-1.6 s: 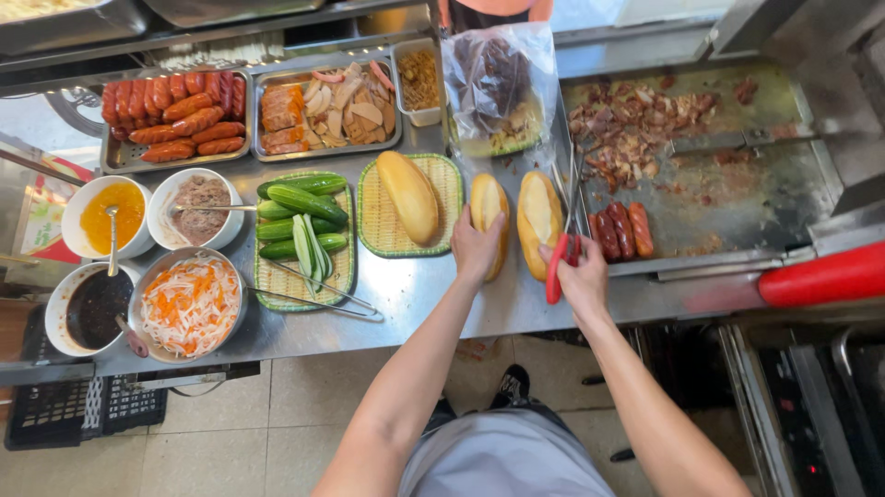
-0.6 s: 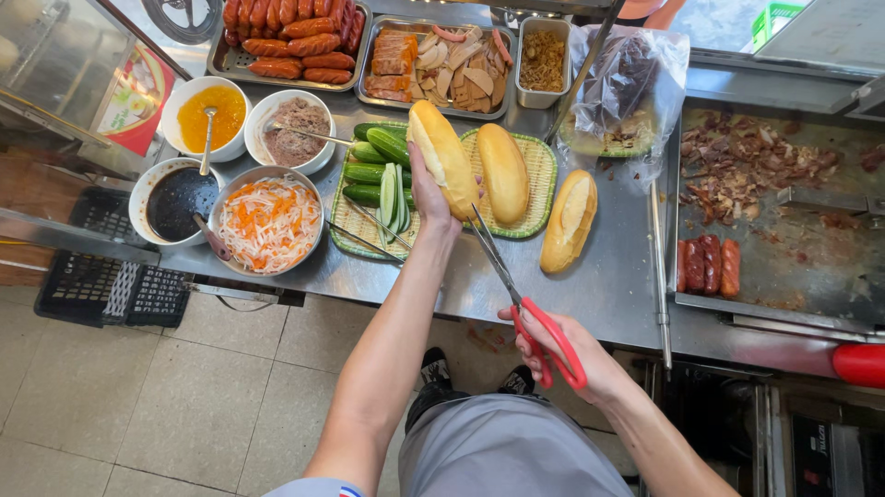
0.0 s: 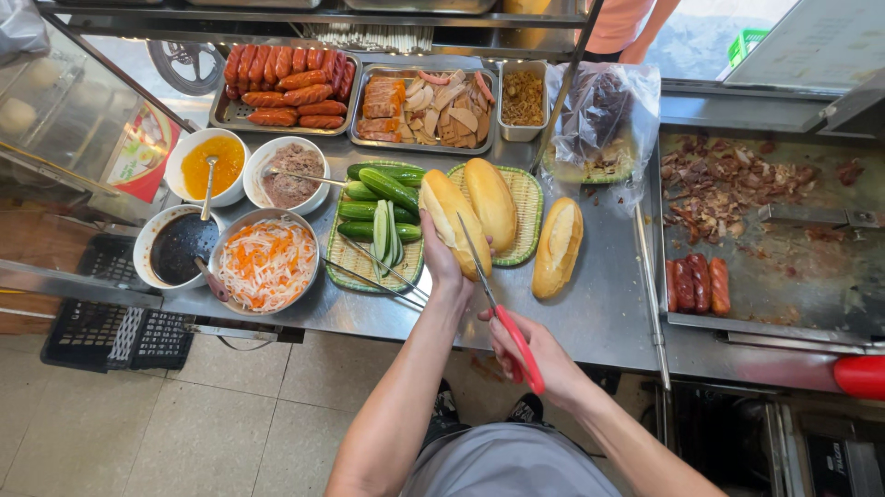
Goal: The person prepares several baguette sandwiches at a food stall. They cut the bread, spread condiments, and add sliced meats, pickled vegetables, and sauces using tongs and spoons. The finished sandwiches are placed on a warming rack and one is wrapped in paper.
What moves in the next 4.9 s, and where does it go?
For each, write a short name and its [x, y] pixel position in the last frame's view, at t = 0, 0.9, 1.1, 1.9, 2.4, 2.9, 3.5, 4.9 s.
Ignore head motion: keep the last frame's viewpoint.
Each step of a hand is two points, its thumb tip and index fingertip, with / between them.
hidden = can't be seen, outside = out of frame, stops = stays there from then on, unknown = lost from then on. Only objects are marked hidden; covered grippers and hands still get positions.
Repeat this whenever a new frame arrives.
red-handled scissors: [495, 306] [526, 287] [569, 272] [614, 266] [604, 228] [513, 321] [500, 297] [629, 303]
baguette with a pale split crust: [455, 224] [479, 242] [539, 237] [596, 246] stops
plump golden baguette: [491, 204] [491, 204] [491, 204] [490, 209] [502, 206] [439, 182] [462, 205] [532, 222]
left hand: [422, 213]/[460, 208] [469, 234]/[463, 221] [524, 242]/[517, 230] [471, 216]/[480, 201] [432, 228]/[457, 206] [406, 174]/[451, 172] [427, 192]/[460, 188] [506, 207]/[526, 204]
right hand: [495, 320]/[478, 319] [525, 306]/[514, 306] [548, 296]/[580, 262] [598, 278]/[622, 259] [548, 250]/[570, 225] [513, 334]/[491, 331] [492, 309]/[481, 304] [617, 316]/[647, 306]

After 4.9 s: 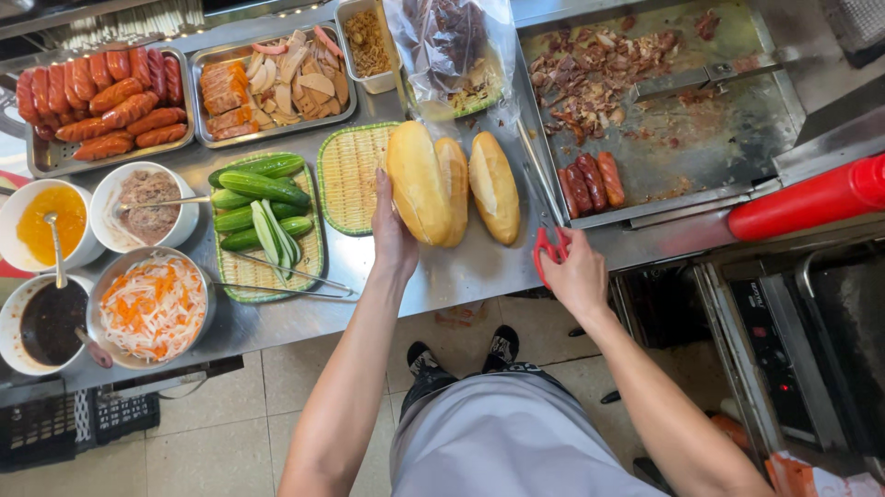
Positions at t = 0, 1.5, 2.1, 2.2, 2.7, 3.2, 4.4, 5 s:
red-handled scissors: [548, 228] [501, 249] stops
plump golden baguette: [419, 184] [168, 350] [36, 266] [18, 265] outside outside outside outside
small metal butter spoon: [57, 250] [57, 250] [57, 250] [57, 250] [57, 250] [71, 223] [103, 222] [79, 268]
left hand: [385, 177]/[410, 165] [201, 358]/[196, 331] [125, 293]/[45, 250] [99, 290]/[16, 254] [47, 322]/outside [4, 356]/outside [24, 355]/outside [34, 300]/outside
right hand: [535, 248]/[562, 227] [231, 331]/[236, 235] [133, 266]/[86, 200] [117, 265]/[72, 190] [35, 299]/[1, 223] [73, 267]/[45, 257] [79, 212]/[83, 216] [72, 284]/[46, 283]

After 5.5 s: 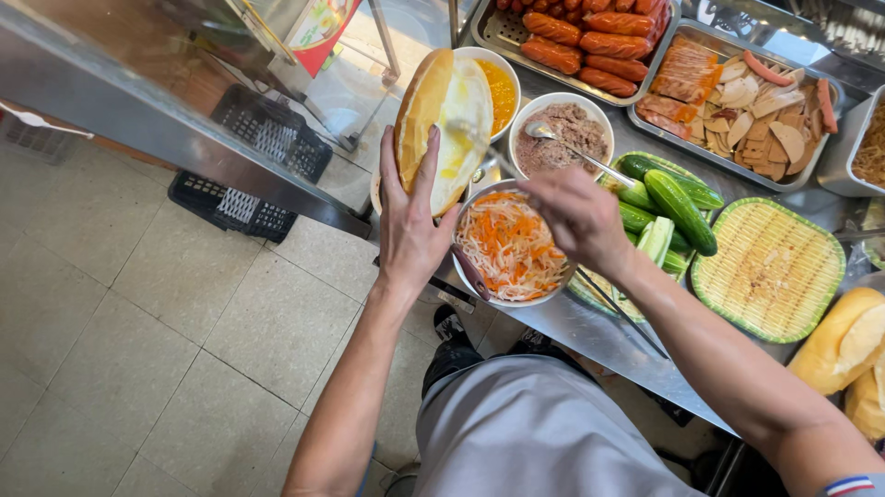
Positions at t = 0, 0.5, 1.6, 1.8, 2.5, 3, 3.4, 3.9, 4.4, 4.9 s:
plump golden baguette: [444, 131] [442, 142] [435, 162] [434, 164] [484, 163] [499, 137] [474, 127] [498, 143] [486, 124] [502, 138]
long metal pate spoon: [577, 152] [577, 152] [550, 146] [546, 164] [560, 159] [563, 171] [526, 220] [594, 135] [532, 202] [548, 212]
left hand: [458, 210]/[434, 129] [456, 216]/[423, 136] [451, 225]/[420, 157] [449, 224]/[419, 159] [493, 226]/[477, 144] [500, 215]/[494, 131] [482, 208]/[469, 116] [495, 226]/[493, 143] [487, 209]/[481, 128] [496, 226]/[502, 145]
right hand: [536, 197]/[517, 184] [500, 160]/[510, 117] [554, 149]/[554, 144] [554, 170]/[551, 163] [600, 187]/[592, 173] [617, 186]/[599, 179] [538, 255]/[532, 237] [643, 131]/[621, 128] [547, 248]/[542, 228] [605, 213]/[585, 208]

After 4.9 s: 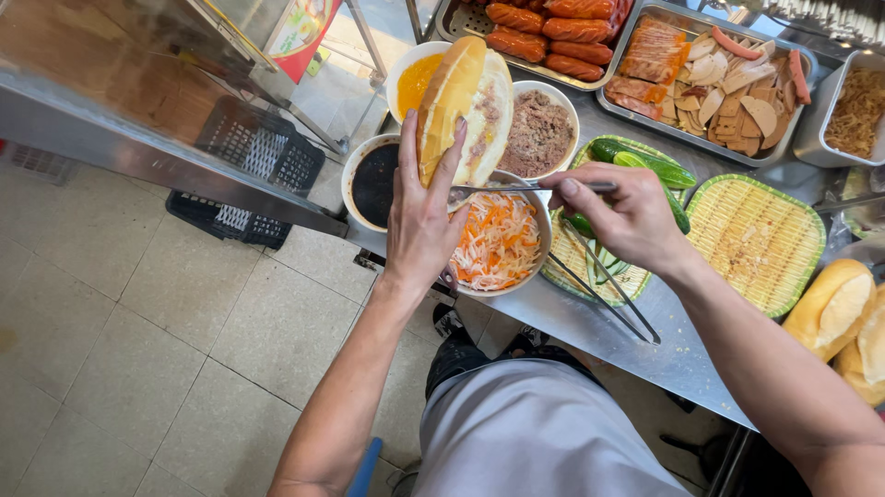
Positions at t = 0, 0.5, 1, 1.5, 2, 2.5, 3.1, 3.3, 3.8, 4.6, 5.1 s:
plump golden baguette: [465, 117] [463, 157] [479, 158] [809, 290] outside outside [849, 305] [845, 301] [764, 189] stops
long metal pate spoon: [519, 188] [565, 108] [561, 166] [520, 134] stops
left hand: [471, 206]/[462, 124] [479, 243]/[452, 160] [480, 238]/[461, 158] [799, 383]/[872, 301] outside outside [831, 375]/outside [830, 376]/outside [792, 245]/[833, 201] outside unknown
right hand: [573, 183]/[555, 181] [619, 88]/[601, 96] [556, 172]/[551, 151] outside outside outside outside outside outside outside outside

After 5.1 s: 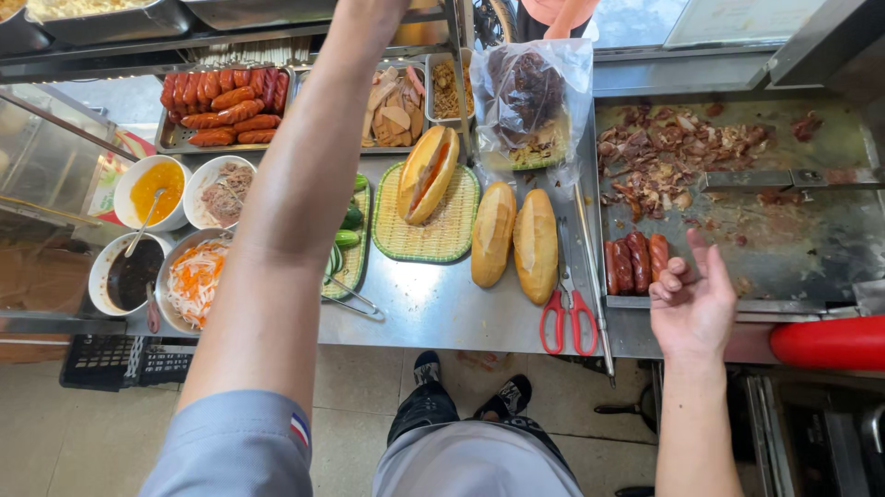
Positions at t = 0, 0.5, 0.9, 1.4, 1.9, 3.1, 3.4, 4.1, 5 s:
baguette with pate and chili sauce: hidden [340, 99] [361, 291] [242, 306] [142, 286] [235, 176] [235, 170] [236, 168] [193, 175]
metal tongs: [353, 297] [353, 297] [353, 297] [353, 297] [366, 293] [398, 139] [443, 142] [431, 148] [360, 143]
right hand: [716, 254]/[693, 240] [560, 241]/[540, 224] [383, 289]/[428, 235] [281, 312]/[324, 259] [302, 328]/[317, 299] [342, 150]/[353, 128] [385, 147]/[395, 133] [366, 155]/[377, 138] [298, 139]/[306, 129]

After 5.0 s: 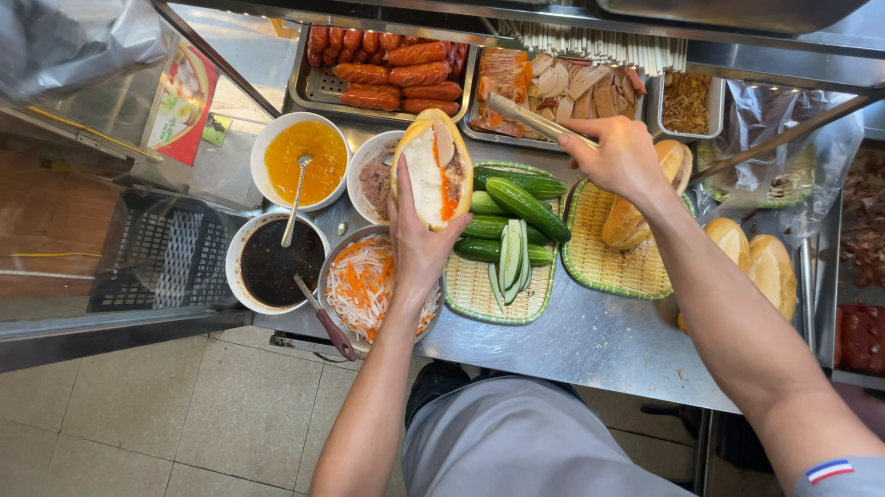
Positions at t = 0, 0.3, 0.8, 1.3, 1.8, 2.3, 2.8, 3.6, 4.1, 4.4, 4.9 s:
baguette with pate and chili sauce: [433, 170] [472, 149] [494, 144] [522, 154] [534, 134] [486, 132] [583, 138] [883, 271] outside outside outside
metal tongs: [539, 123] [551, 170] [662, 134] [672, 132] [633, 173] [607, 81] [624, 194] outside outside outside outside
left hand: [467, 221]/[396, 153] [504, 202]/[437, 133] [524, 202]/[456, 130] [550, 207]/[487, 133] [560, 193]/[501, 118] [521, 190]/[449, 118] [603, 204]/[547, 120] [871, 333]/[852, 239] outside outside/[884, 228] outside
right hand: [561, 139]/[560, 123] [574, 196]/[576, 175] [665, 159]/[679, 136] [672, 160]/[683, 139] [647, 201]/[642, 183] [605, 92]/[617, 76] [628, 237]/[642, 219] outside outside outside outside

